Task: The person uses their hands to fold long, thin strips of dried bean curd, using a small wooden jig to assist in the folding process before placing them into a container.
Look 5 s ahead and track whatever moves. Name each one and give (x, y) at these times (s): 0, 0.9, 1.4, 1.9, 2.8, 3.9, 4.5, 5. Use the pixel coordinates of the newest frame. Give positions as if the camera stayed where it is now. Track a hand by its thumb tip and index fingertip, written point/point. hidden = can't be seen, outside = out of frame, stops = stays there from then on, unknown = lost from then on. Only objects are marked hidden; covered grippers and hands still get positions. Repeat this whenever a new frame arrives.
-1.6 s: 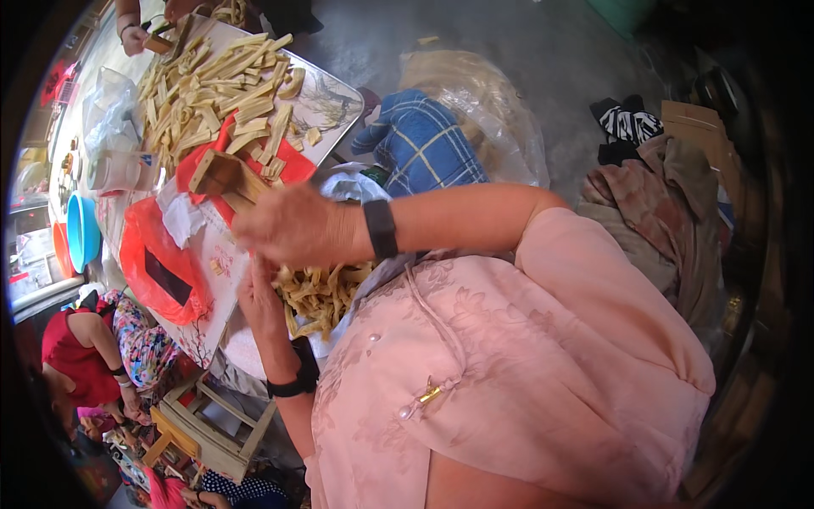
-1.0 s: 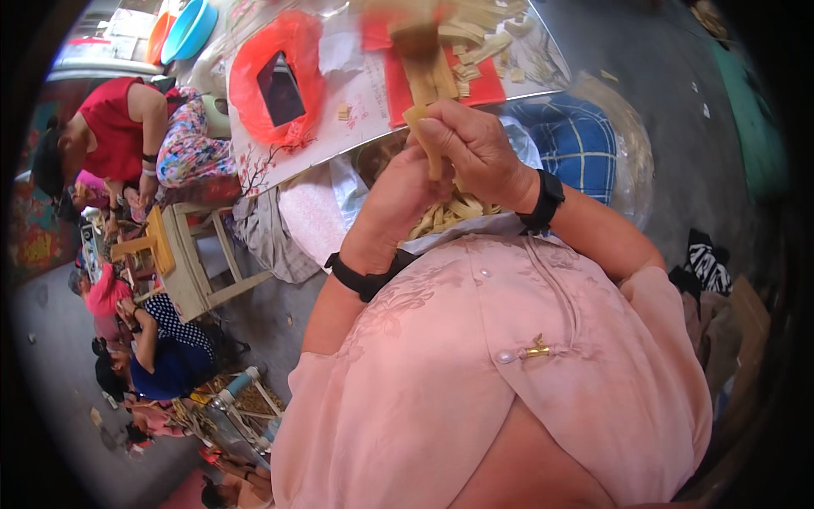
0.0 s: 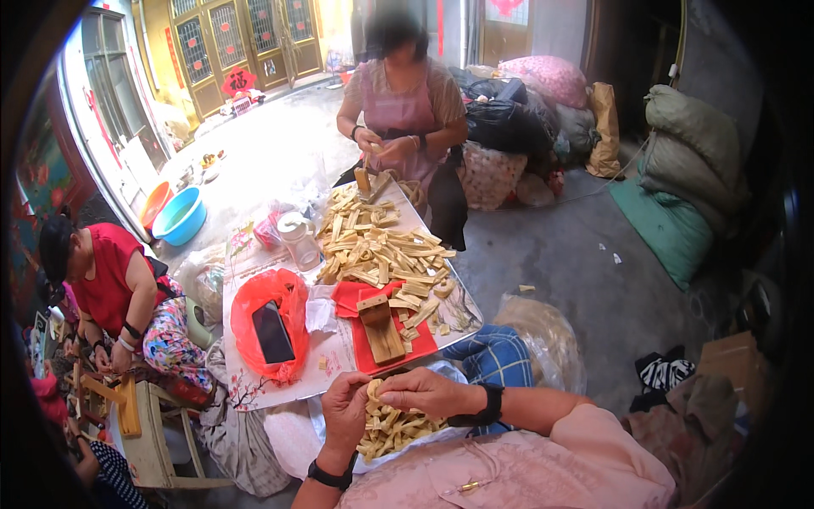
short dried bean curd strip: (375, 391) (407, 374) (394, 360) (393, 335) (396, 387) (389, 376) (409, 364) (402, 378)
left hand: (370, 384)/(373, 377) (398, 384)/(397, 369) (387, 364)/(389, 355) (385, 341)/(385, 342) (402, 392)/(410, 392) (385, 376)/(389, 369) stops
right hand: (389, 402)/(381, 400) (414, 365)/(419, 371) (410, 361)/(414, 373) (407, 330)/(414, 339) (396, 384)/(396, 389) (404, 380)/(398, 387) (430, 341)/(430, 350) (410, 385)/(418, 395)

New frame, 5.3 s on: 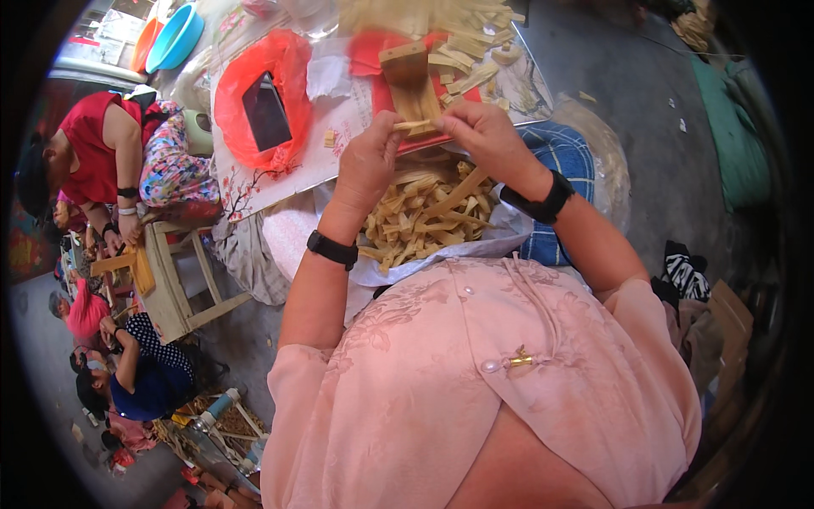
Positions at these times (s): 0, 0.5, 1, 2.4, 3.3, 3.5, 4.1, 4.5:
short dried bean curd strip: (439, 130) (458, 186) (390, 170) (407, 164) (420, 164) (414, 155) (408, 103) (433, 101)
left hand: (403, 136)/(404, 126) (381, 126)/(386, 120) (421, 181)/(445, 188) (399, 162)/(402, 143) (410, 170)/(419, 150) (393, 154)/(399, 143) (393, 110)/(391, 103) (396, 160)/(393, 155)
right hand: (443, 127)/(448, 136) (436, 100)/(445, 111) (415, 176)/(408, 162) (427, 174)/(412, 179) (430, 164)/(435, 175) (424, 168)/(434, 187) (431, 103)/(441, 119) (444, 114)/(453, 116)

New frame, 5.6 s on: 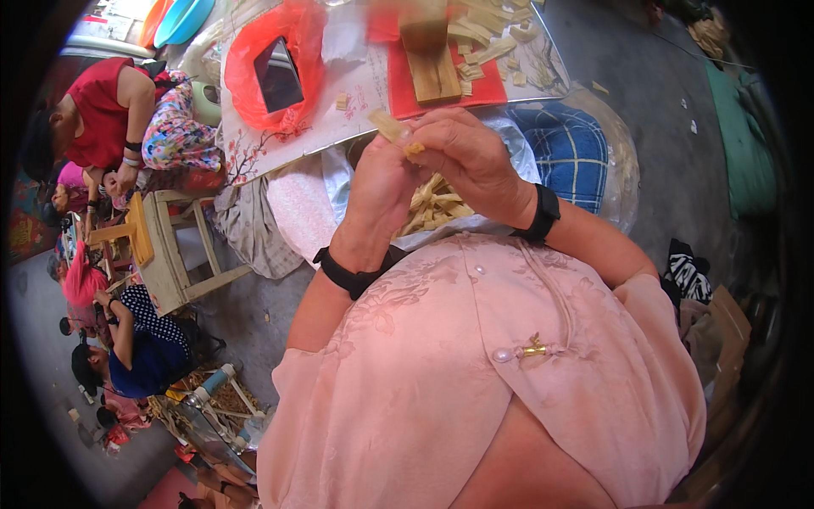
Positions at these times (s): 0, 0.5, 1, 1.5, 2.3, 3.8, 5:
short dried bean curd strip: (394, 130) (408, 128) (404, 149) (459, 2) stops
long dried bean curd strip: hidden hidden hidden hidden hidden (577, 212) (495, 182)
left hand: (410, 131)/(424, 120) (400, 135)/(402, 113) (393, 140)/(405, 136) (425, 165)/(431, 163) (407, 201)/(394, 184) (384, 120)/(393, 118) (427, 141)/(439, 127)
right hand: (426, 153)/(418, 138) (422, 125)/(423, 128) (424, 143)/(424, 151) (488, 43)/(489, 29) (471, 190)/(480, 185) (697, 262)/(659, 221) (481, 157)/(484, 156)

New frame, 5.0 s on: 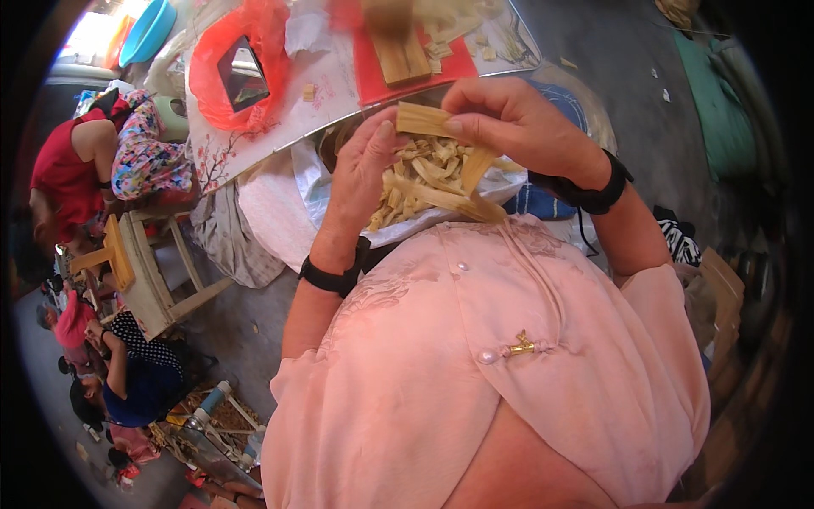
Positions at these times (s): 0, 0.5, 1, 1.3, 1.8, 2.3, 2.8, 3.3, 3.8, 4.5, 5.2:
long dried bean curd strip: (473, 163) (390, 94) (391, 129) (391, 132) (400, 117) (393, 124) (400, 110) (416, 97) (401, 127) (393, 57) (391, 95)
left hand: (398, 127)/(409, 112) (380, 105)/(382, 85) (377, 122)/(410, 128) (393, 119)/(416, 122) (371, 118)/(377, 87) (390, 136)/(393, 127) (393, 129)/(394, 119) (370, 116)/(366, 104) (383, 127)/(385, 121) (374, 62)/(376, 65) (384, 88)/(393, 81)
right hand: (457, 138)/(459, 137) (393, 109)/(382, 92) (405, 128)/(395, 110) (399, 127)/(387, 131) (404, 83)/(401, 99) (417, 139)/(416, 133) (422, 110)/(407, 117) (448, 71)/(446, 88) (409, 130)/(420, 143) (411, 49)/(419, 64) (399, 98)/(400, 121)

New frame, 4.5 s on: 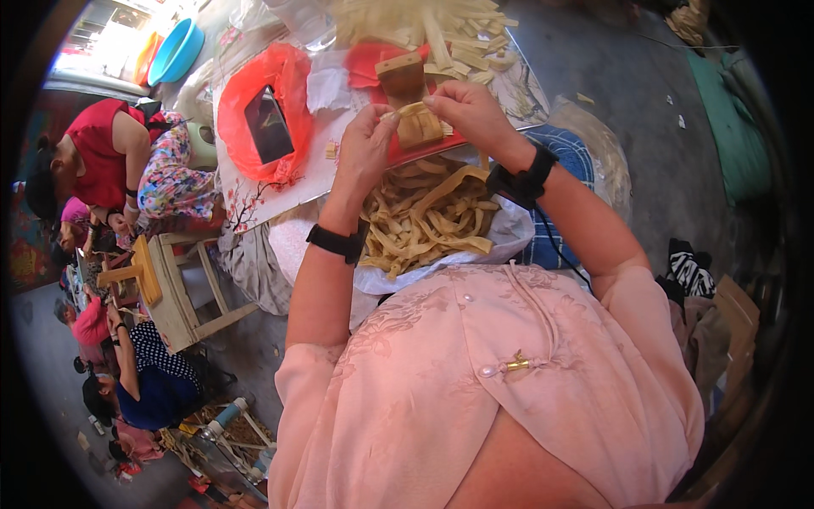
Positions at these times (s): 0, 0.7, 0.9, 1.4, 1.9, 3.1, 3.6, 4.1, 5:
long dried bean curd strip: (415, 109) (412, 151) (405, 163) (418, 162) (419, 170) (403, 184) (431, 166) (429, 198) (416, 120)
left hand: (397, 114)/(399, 116) (406, 144)/(414, 135) (413, 164)/(417, 167) (414, 186)/(416, 177) (414, 195)/(429, 194) (398, 186)/(406, 172) (407, 174)/(404, 136) (429, 209)/(427, 184) (399, 122)/(404, 125)
right hand: (431, 102)/(440, 116) (420, 155)/(421, 177) (419, 180)/(417, 198) (429, 179)/(425, 182) (410, 229)/(405, 225) (427, 199)/(421, 202) (452, 144)/(451, 154) (428, 171)/(430, 180) (436, 112)/(444, 122)

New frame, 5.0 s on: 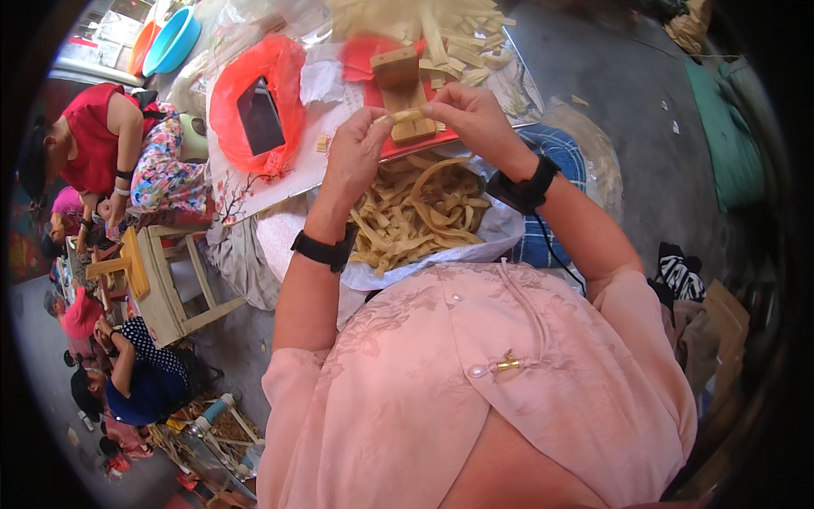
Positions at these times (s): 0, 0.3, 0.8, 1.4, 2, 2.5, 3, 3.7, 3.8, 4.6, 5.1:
long dried bean curd strip: (410, 116) (411, 110) (384, 184) (412, 168) (403, 198) (398, 186) (393, 166) (415, 163) (411, 173) (411, 113) (482, 180)
left hand: (393, 118)/(397, 121) (395, 115)/(388, 116) (404, 169)/(433, 178) (421, 177)/(433, 177) (380, 194)/(394, 160) (391, 196)/(399, 173) (398, 197)/(401, 185) (383, 183)/(377, 162) (399, 190)/(398, 169) (395, 115)/(398, 111) (377, 119)/(376, 116)
right hand: (430, 109)/(437, 119) (425, 102)/(433, 109) (409, 188)/(407, 176) (415, 156)/(405, 155) (402, 173)/(397, 186) (421, 207)/(418, 193) (417, 177)/(417, 177) (433, 143)/(440, 144) (420, 155)/(425, 156) (431, 112)/(438, 125) (440, 99)/(446, 109)

